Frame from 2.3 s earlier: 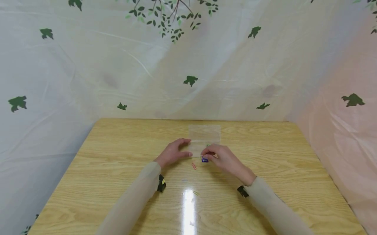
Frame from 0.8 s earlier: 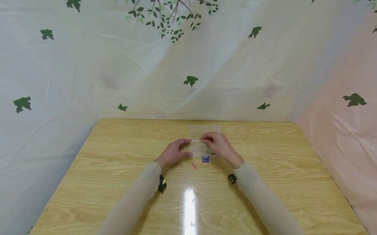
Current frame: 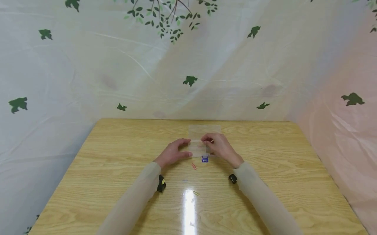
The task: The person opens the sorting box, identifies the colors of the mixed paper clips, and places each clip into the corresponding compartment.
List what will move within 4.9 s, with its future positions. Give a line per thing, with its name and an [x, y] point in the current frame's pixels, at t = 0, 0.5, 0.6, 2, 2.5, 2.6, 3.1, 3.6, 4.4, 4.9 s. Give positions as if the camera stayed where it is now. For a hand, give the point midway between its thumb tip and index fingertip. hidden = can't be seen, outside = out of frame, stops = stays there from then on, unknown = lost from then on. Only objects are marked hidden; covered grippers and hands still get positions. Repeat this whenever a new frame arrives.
pink paper clip: [194, 166] [194, 166] [194, 166] [194, 166] [194, 166] [194, 166] [195, 168] [196, 162] [198, 151] [201, 145]
left hand: [192, 147] [192, 147] [192, 147] [194, 147] [199, 161] [199, 164] [198, 167] [196, 171] [199, 153] [202, 146]
right hand: [203, 141] [214, 142] [216, 143] [219, 148] stops

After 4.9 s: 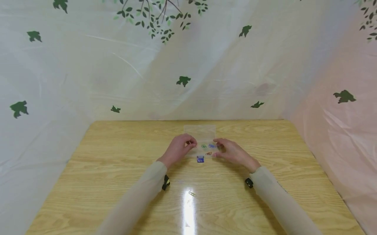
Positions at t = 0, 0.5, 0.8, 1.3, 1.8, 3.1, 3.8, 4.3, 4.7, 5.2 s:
white paper clip: [181, 183] [181, 183] [181, 183] [181, 183] [181, 183] hidden hidden hidden [183, 169] [185, 160]
left hand: [197, 145] [198, 144] [199, 144] [198, 143] [195, 149] [183, 179] [180, 183] [180, 177] [183, 169] [185, 160]

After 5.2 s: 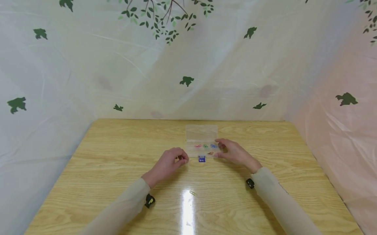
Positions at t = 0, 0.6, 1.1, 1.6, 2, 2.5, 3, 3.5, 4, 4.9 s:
white paper clip: [188, 161] [188, 149] [190, 146] hidden hidden hidden hidden hidden hidden hidden
left hand: [188, 162] [189, 147] [191, 145] [190, 144] [192, 145] [197, 152] [197, 164] [199, 182] [200, 194] [197, 200]

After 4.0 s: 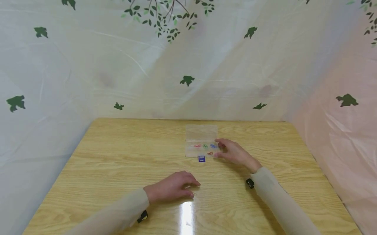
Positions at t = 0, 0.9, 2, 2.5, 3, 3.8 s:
yellow paper clip: [193, 192] [194, 194] [194, 180] [193, 159] [192, 152] [194, 151]
left hand: [198, 190] [195, 195] [195, 177] [193, 159] [193, 152] [195, 151]

